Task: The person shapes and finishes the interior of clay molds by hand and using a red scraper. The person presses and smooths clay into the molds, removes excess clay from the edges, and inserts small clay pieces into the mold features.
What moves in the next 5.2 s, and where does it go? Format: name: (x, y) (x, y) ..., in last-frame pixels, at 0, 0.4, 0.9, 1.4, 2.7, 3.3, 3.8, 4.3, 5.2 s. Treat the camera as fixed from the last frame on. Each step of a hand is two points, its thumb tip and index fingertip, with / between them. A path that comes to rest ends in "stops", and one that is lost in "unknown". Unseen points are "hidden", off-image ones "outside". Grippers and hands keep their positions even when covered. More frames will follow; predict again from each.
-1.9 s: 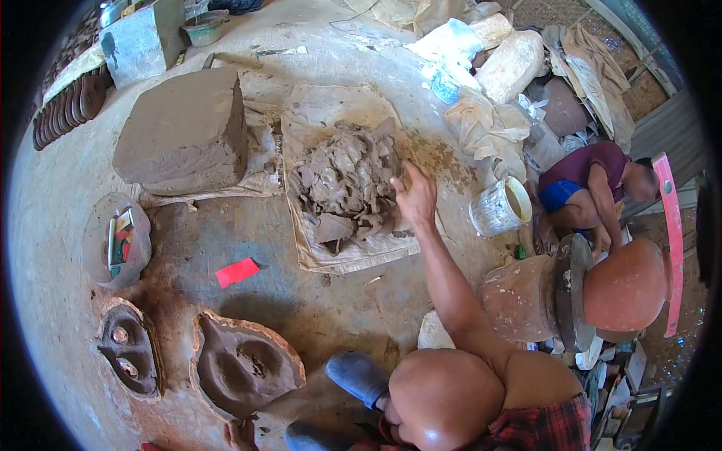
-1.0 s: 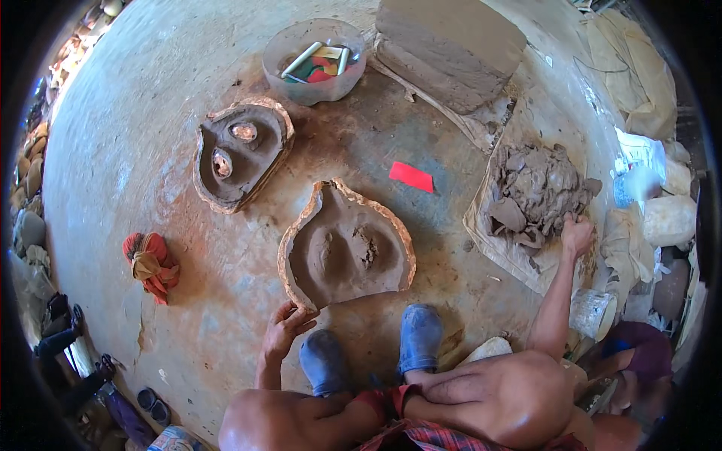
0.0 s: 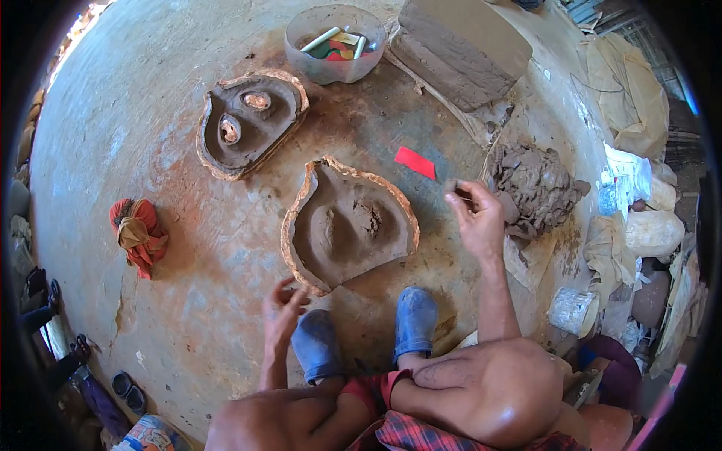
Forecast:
red plastic scraper: (415, 162) (415, 162) (415, 162) (399, 171) (392, 247) (342, 198) (338, 207) (338, 226) (412, 180)
left hand: (300, 285)/(295, 279) (288, 277)/(266, 254) (308, 256)/(275, 235) (325, 250)/(271, 201) (371, 246)/(367, 194) (314, 242)/(285, 213) (323, 243)/(295, 207) (315, 238)/(308, 211) (336, 234)/(342, 231)
right hand: (449, 194)/(454, 183) (550, 179)/(558, 181) (474, 161)/(477, 153) (410, 177)/(401, 165) (391, 238)/(384, 230) (356, 197)/(349, 184) (351, 206)/(341, 197) (344, 222)/(340, 214) (373, 239)/(359, 210)

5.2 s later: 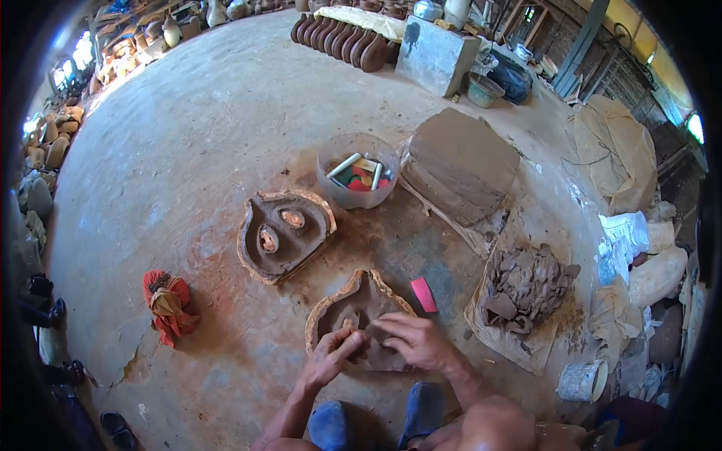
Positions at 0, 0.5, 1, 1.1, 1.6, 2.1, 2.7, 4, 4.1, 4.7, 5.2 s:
rolled clay coil: hidden (362, 328) hidden hidden hidden (392, 341) hidden (326, 339) (326, 340) (324, 332) (325, 323)
left hand: (360, 337)/(364, 335) (362, 318)/(362, 298) (344, 307)/(335, 270) (364, 303)/(345, 270) (363, 334)/(366, 266) (347, 357)/(359, 270) (317, 324)/(354, 267) (343, 357)/(299, 322) (342, 355)/(298, 323) (333, 344)/(302, 324) (329, 334)/(307, 317)
right hand: (390, 341)/(380, 318) (482, 281)/(494, 259) (369, 355)/(369, 279) (371, 345)/(380, 268) (378, 310)/(404, 253) (385, 320)/(398, 249) (366, 307)/(388, 244) (340, 332)/(327, 329) (339, 331)/(325, 330) (337, 327)/(322, 323) (333, 319)/(329, 312)

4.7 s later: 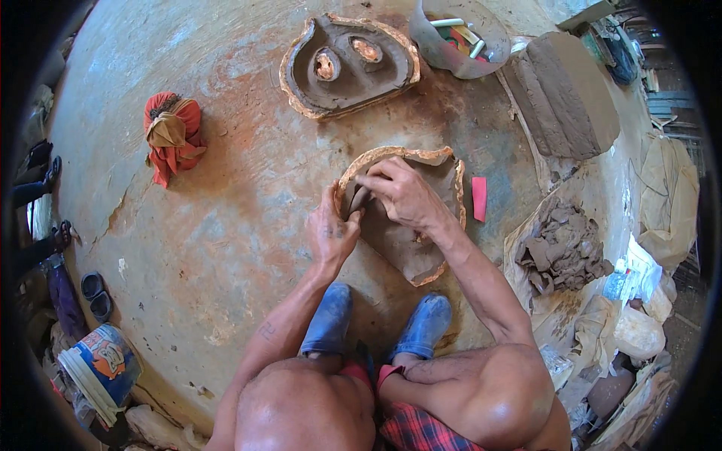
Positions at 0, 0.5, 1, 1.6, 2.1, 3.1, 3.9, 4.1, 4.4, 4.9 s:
clay-lined mold half with orange rim: (403, 212) (405, 211) (405, 211) (402, 211) (401, 211) (398, 211) (395, 210) (408, 210) (390, 211) (388, 213)
rolled clay coil: (360, 197) (363, 185) (370, 176) (374, 170) (383, 165) hidden hidden hidden hidden hidden
left hand: (362, 214)/(333, 178) (362, 200)/(342, 172) (367, 187)/(351, 165) (376, 177)/(361, 154) (383, 172)/(376, 146) (402, 170)/(392, 149) (410, 171)/(392, 151) (416, 171)/(390, 155) (380, 166)/(355, 155) (340, 198)/(328, 183)
right hand: (377, 196)/(362, 185) (377, 185)/(375, 174) (381, 180)/(381, 169) (385, 172)/(389, 169) (395, 173)/(396, 164) (470, 209)/(461, 213) (462, 206)/(457, 215) (467, 205)/(462, 211) (519, 227)/(530, 227) (575, 265)/(578, 264)

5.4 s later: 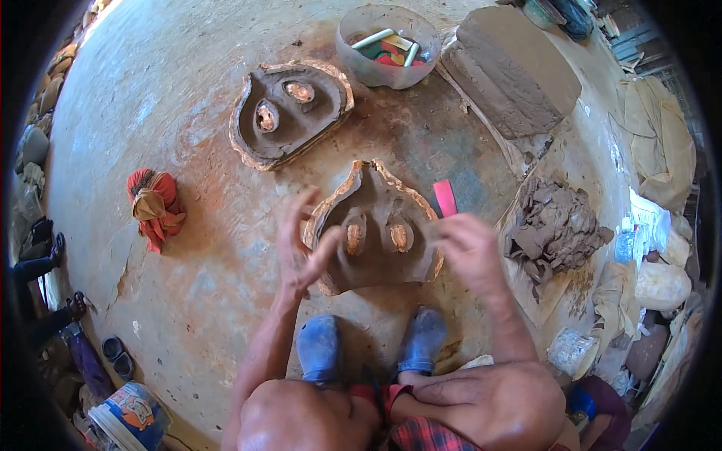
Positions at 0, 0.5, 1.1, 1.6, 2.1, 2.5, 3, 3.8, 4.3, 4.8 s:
left hand: (341, 234)/(325, 197) (338, 273)/(348, 288) (313, 226)/(312, 223) (316, 227)/(313, 225) (314, 227)/(311, 223) (314, 228)/(310, 225) (316, 226)/(313, 223) (324, 254)/(337, 268) (287, 227)/(303, 223) (328, 264)/(323, 262)
right hand: (441, 243)/(443, 229) (343, 286)/(336, 267) (349, 220)/(342, 210) (345, 215)/(352, 185) (356, 209)/(363, 140) (368, 197)/(359, 125) (376, 189)/(379, 159) (324, 276)/(316, 249) (372, 219)/(383, 225) (337, 258)/(357, 214)

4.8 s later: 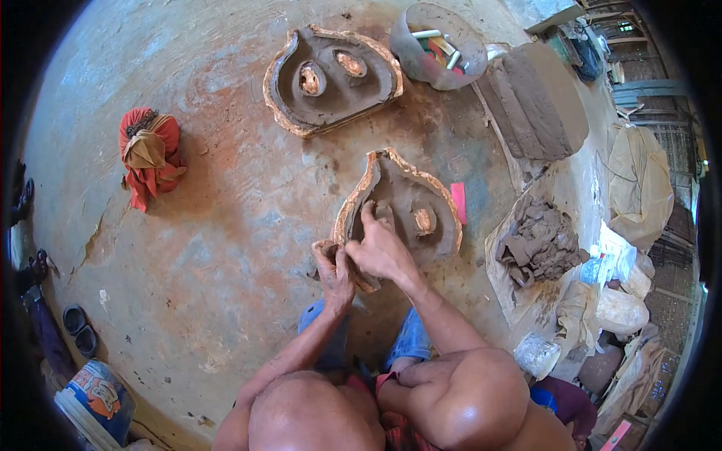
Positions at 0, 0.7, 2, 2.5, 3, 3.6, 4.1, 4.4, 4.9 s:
small clay lump: hidden hidden hidden (479, 256) (448, 246) (434, 239) (440, 224) hidden hidden
left hand: (336, 246)/(330, 244) (333, 244)/(329, 241) (373, 258)/(387, 268) (308, 223)/(304, 219) (327, 248)/(331, 249) (327, 250)/(332, 247) (329, 250)/(332, 245) (329, 250)/(333, 249) (327, 250)/(329, 245)
right hand: (354, 242)/(376, 201) (362, 268)/(363, 219) (380, 287)/(388, 257) (470, 246)/(475, 235) (442, 250)/(451, 237) (429, 241)/(454, 221) (431, 226)/(450, 213) (432, 222)/(445, 211) (428, 209)/(443, 205)

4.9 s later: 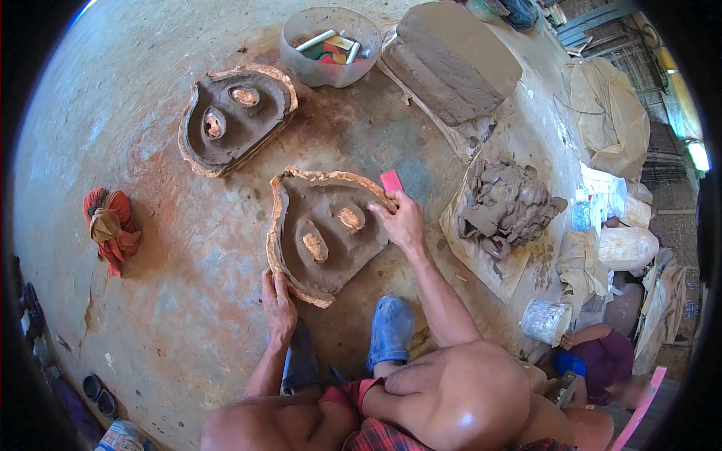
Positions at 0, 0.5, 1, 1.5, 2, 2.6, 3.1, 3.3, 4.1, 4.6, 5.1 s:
clay-lined mold half with orange rim: (329, 233) (323, 235) (315, 232) (304, 231) (327, 232) (330, 228) (328, 230) (328, 226) (326, 231) stops
left hand: (276, 273)/(281, 267) (274, 275)/(280, 272) (264, 274)/(271, 277) (256, 275)/(257, 270) (275, 272)/(279, 268) (279, 273)/(281, 267) (280, 277)/(282, 272) (282, 275)/(285, 271) (279, 274)/(282, 269) stops
right hand: (367, 206)/(384, 197) (352, 195)/(379, 192) (417, 193)/(432, 184) (530, 212)/(545, 209) (515, 210)/(520, 213) (373, 199)/(368, 187) (341, 197)/(335, 184) (336, 194)/(336, 163) (313, 197)/(347, 168) (320, 198)/(348, 176) (336, 195)/(361, 186)

